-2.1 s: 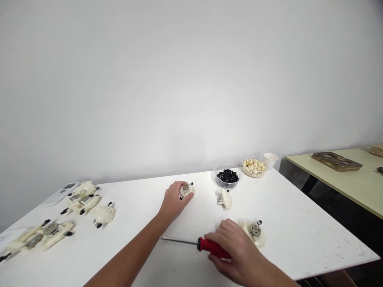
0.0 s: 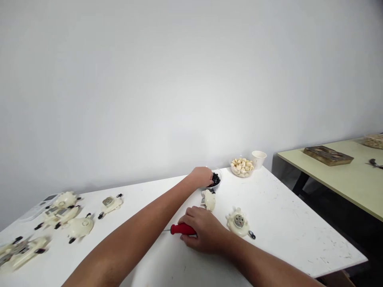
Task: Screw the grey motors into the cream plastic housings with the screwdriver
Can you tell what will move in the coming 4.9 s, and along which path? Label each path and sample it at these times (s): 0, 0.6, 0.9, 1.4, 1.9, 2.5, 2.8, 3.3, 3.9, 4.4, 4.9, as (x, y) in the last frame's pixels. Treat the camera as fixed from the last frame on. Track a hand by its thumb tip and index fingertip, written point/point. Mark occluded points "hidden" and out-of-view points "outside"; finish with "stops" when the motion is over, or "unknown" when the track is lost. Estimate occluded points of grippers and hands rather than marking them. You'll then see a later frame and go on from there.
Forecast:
red-handled screwdriver: (178, 229) (177, 226) (187, 221) (220, 171) (228, 169) (225, 173) (222, 175) (224, 176) (222, 178) stops
small black cap: hidden (200, 175) (169, 173) (188, 202) (194, 196) (195, 196) (195, 197) (195, 198) (197, 202) stops
left hand: (212, 183)/(208, 185) (199, 170)/(197, 178) (169, 167)/(169, 181) (192, 194)/(188, 210) (192, 196)/(195, 198) (193, 198)/(199, 197) (194, 198)/(199, 199) (194, 201)/(197, 200) (199, 208)/(201, 203) stops
right hand: (185, 239)/(181, 228) (190, 237)/(183, 226) (196, 213)/(195, 204) (218, 168)/(220, 168) (232, 160)/(229, 167) (230, 162)/(226, 171) (229, 165)/(223, 172) (230, 165)/(224, 171) (227, 166)/(223, 174) stops

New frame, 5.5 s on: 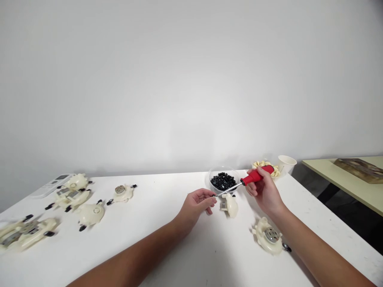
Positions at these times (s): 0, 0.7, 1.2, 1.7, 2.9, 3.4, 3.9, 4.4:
left hand: (215, 199)/(216, 198) (214, 196)/(213, 195) (215, 195)/(214, 196) (213, 193)/(215, 198) (213, 193)/(216, 196) (213, 194)/(214, 190) stops

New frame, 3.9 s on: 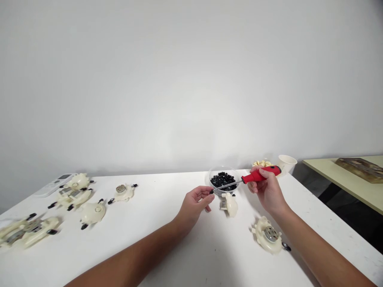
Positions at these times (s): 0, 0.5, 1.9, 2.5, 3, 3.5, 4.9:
right hand: (259, 170)/(254, 173) (259, 171)/(253, 173) (269, 164)/(257, 167) (271, 162)/(259, 168) (269, 165)/(257, 161) (265, 165)/(255, 164) (264, 163)/(259, 162)

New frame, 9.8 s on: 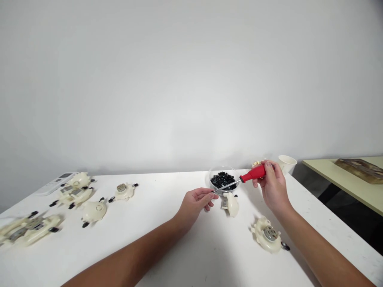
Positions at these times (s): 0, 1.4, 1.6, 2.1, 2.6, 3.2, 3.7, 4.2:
right hand: (265, 162)/(263, 164) (262, 164)/(256, 164) (260, 165)/(257, 166) (259, 165)/(257, 167) stops

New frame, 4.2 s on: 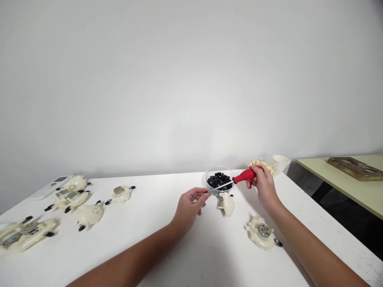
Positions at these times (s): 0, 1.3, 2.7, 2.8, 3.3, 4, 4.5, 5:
red-handled screwdriver: (241, 177) (240, 179) (200, 189) (206, 186) (212, 196) (208, 198) stops
cream housing with grey motor: (226, 204) (226, 204) (226, 204) (226, 204) (199, 206) (194, 202) (188, 207) (190, 202)
small black cap: (206, 191) (207, 193) (180, 198) (183, 198) (182, 195) (179, 201) (179, 204) hidden
left hand: (210, 194)/(209, 193) (209, 195)/(209, 195) (180, 194)/(185, 198) (182, 195)/(188, 197) (183, 197)/(186, 194) (178, 192)/(175, 211) (181, 196)/(176, 214) (181, 199)/(180, 211)
right hand: (252, 166)/(251, 169) (251, 166)/(253, 176) (206, 199)/(207, 187) (209, 201)/(209, 184) (203, 200)/(210, 205) (200, 207)/(204, 208) (194, 208)/(201, 208) (198, 207)/(200, 205)

